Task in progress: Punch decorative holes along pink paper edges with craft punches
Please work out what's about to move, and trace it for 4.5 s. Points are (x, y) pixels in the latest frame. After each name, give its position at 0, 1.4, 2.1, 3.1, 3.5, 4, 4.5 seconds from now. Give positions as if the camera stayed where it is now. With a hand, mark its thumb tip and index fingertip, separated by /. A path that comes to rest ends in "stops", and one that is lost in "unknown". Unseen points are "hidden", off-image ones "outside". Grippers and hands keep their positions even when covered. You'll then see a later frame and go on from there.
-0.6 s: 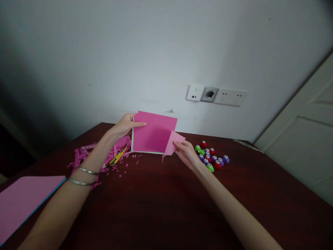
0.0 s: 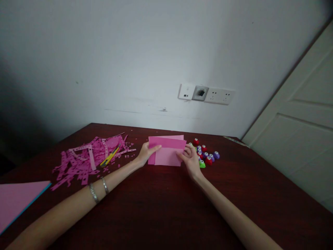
small light pink paper sheet: (169, 157) (210, 138) (195, 152) (170, 189) stops
stack of paper with dark pink top sheet: (166, 147) (215, 131) (196, 143) (169, 181) stops
left hand: (160, 146)/(160, 143) (198, 182)/(194, 162) (144, 150)/(139, 142) (142, 138)/(147, 133) (183, 149)/(189, 145) (193, 149)/(193, 150) (194, 147)/(198, 137)
right hand: (179, 153)/(185, 146) (217, 145)/(220, 142) (205, 154)/(205, 149) (204, 172)/(211, 155) (207, 170)/(219, 151) (203, 171)/(214, 149) (197, 166)/(211, 145)

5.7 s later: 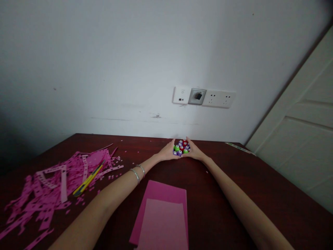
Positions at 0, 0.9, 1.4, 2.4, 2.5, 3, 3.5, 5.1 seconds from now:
small light pink paper sheet: (164, 225) (164, 225) (164, 225) (164, 225) (164, 225) (165, 228) (166, 224) (167, 183)
stack of paper with dark pink top sheet: (163, 211) (163, 211) (163, 211) (163, 211) (163, 211) (162, 212) (165, 205) (166, 177)
bunch of colorful craft punches: (182, 148) (163, 145) stops
left hand: (181, 159)/(176, 138) (158, 147)/(152, 134) (158, 162)/(163, 164) (142, 224)/(150, 196) (138, 211)/(142, 188) (145, 197)/(143, 195) (157, 207)/(165, 199) unknown
right hand: (182, 156)/(187, 137) (174, 145)/(175, 143) (172, 149)/(173, 148) (179, 182)/(179, 171) (178, 205)/(176, 179) (174, 222)/(174, 189) (176, 211)/(177, 176) (179, 183)/(180, 166)

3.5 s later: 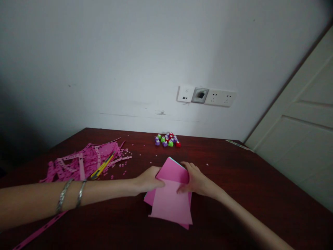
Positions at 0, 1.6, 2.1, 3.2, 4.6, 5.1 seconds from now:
small light pink paper sheet: (171, 201) (171, 172) (171, 173) (172, 173) (170, 170) (170, 170)
stack of paper with dark pink top sheet: (170, 189) (170, 167) stops
right hand: (180, 192)/(180, 165) (182, 171)/(183, 157) (181, 174)/(185, 164) (181, 174)/(181, 167) (194, 153)/(192, 150) (194, 155)/(192, 151)

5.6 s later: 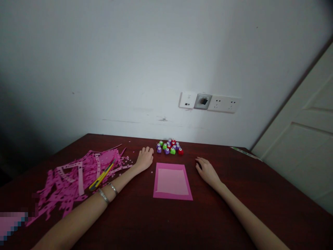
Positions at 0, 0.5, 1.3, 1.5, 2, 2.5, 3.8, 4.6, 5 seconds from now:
red craft punch: (181, 151) (181, 151) (181, 151) (180, 151) (181, 152) (188, 165) (189, 169) stops
left hand: (151, 156)/(153, 154) (151, 156)/(153, 154) (151, 156)/(153, 154) (151, 156)/(153, 154) (151, 156)/(153, 154) (151, 156)/(153, 154) (171, 175)/(170, 168) (168, 167)/(169, 170) (168, 167)/(170, 170)
right hand: (197, 164)/(195, 159) (197, 164)/(195, 159) (183, 154)/(183, 149) (182, 154)/(182, 150) (182, 154)/(183, 152) (190, 168)/(189, 164) (191, 172)/(189, 168) stops

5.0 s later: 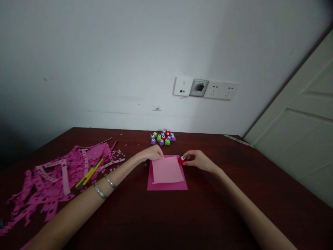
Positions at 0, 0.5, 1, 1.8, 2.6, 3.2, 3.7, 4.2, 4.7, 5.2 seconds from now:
left hand: (162, 159)/(164, 162) (162, 160)/(164, 162) (162, 160)/(164, 163) (163, 160)/(165, 163) (165, 159)/(165, 161) (177, 179)/(171, 165) (177, 179)/(172, 165) (172, 150)/(169, 158) (180, 152)/(173, 162) (185, 161)/(175, 165)
right hand: (184, 164)/(182, 160) (183, 164)/(181, 160) (183, 164)/(181, 160) (183, 164)/(181, 160) (182, 164)/(180, 160) (183, 164)/(180, 160) (182, 164)/(180, 160) (182, 153)/(188, 163) (177, 157)/(186, 166) (176, 159)/(186, 167)

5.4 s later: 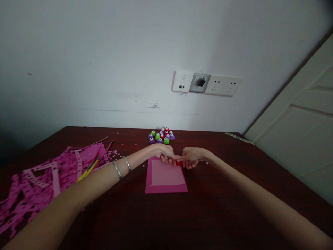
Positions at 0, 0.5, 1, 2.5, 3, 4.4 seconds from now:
left hand: (183, 162)/(174, 166) (183, 164)/(175, 166) (178, 159)/(170, 162) (175, 177)/(170, 171) stops
right hand: (175, 160)/(186, 168) (174, 160)/(185, 167) (175, 159)/(183, 166) (183, 162)/(182, 160) stops

